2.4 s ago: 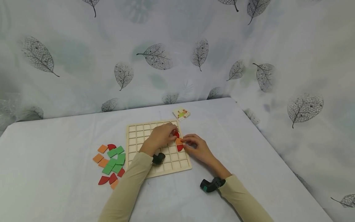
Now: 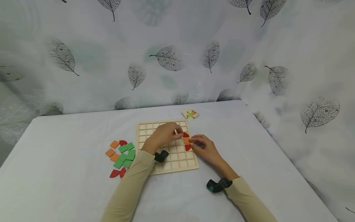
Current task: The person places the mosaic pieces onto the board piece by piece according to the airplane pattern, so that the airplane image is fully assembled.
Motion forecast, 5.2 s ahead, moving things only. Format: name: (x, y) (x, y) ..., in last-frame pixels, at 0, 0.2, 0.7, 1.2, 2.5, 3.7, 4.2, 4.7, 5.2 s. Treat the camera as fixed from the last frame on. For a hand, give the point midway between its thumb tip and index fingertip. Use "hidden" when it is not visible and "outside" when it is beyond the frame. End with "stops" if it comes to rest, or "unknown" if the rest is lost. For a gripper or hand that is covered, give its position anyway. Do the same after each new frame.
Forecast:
left hand: (184, 136) (183, 136) (174, 138) (166, 142) (139, 143) (119, 145) (116, 145) (114, 144) (118, 143)

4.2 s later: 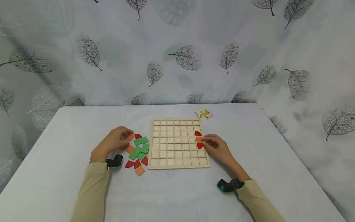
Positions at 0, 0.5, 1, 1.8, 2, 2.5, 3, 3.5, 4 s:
orange square tile: (130, 137) (129, 136) (131, 135) (137, 135) (141, 135) (145, 135) (154, 136) (166, 139) (176, 142)
left hand: (131, 138) (130, 137) (133, 137) (139, 136) (142, 137) (146, 138) (156, 138) (166, 140) (178, 143)

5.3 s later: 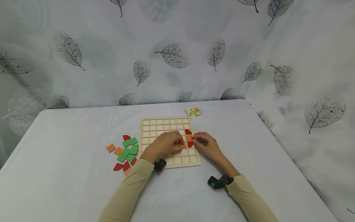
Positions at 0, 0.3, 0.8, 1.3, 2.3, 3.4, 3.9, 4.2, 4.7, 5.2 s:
orange square tile: (119, 151) (119, 151) (119, 151) (119, 151) (119, 151) (119, 151) (119, 151) (119, 152) (119, 150) (120, 144)
left hand: (184, 147) (185, 146) (183, 146) (177, 144) (154, 142) (127, 144) (121, 150) (121, 153) (121, 150) (122, 145)

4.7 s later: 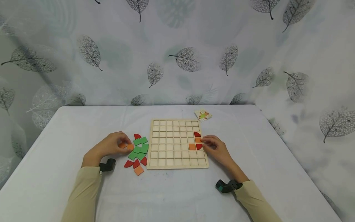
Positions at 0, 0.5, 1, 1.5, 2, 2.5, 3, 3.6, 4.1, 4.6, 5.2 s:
orange square tile: (130, 147) (131, 142) (136, 142) (143, 144) (152, 141) (162, 140) (170, 141) (182, 142) (189, 141) (191, 140) (192, 140)
left hand: (131, 148) (132, 144) (137, 145) (144, 146) (153, 143) (163, 142) (171, 142) (184, 144) (190, 142) stops

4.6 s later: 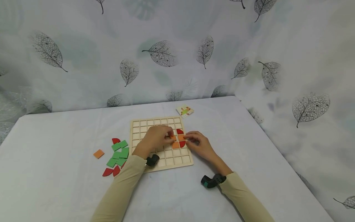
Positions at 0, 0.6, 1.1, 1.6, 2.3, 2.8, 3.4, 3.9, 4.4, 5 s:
left hand: (174, 139) (175, 140) (175, 140) (172, 141) (159, 143) (147, 146) (134, 151) (126, 155) (126, 153) (129, 152)

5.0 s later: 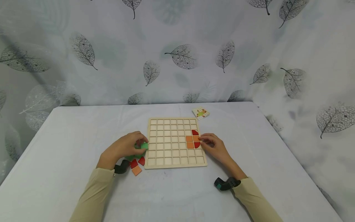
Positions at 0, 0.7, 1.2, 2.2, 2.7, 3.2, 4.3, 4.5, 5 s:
green square tile: (145, 146) (156, 146) (163, 144) (178, 143) (182, 145) stops
left hand: (146, 147) (158, 148) (166, 147) (182, 144) (184, 147) (185, 147) (173, 145) (170, 145) (158, 144)

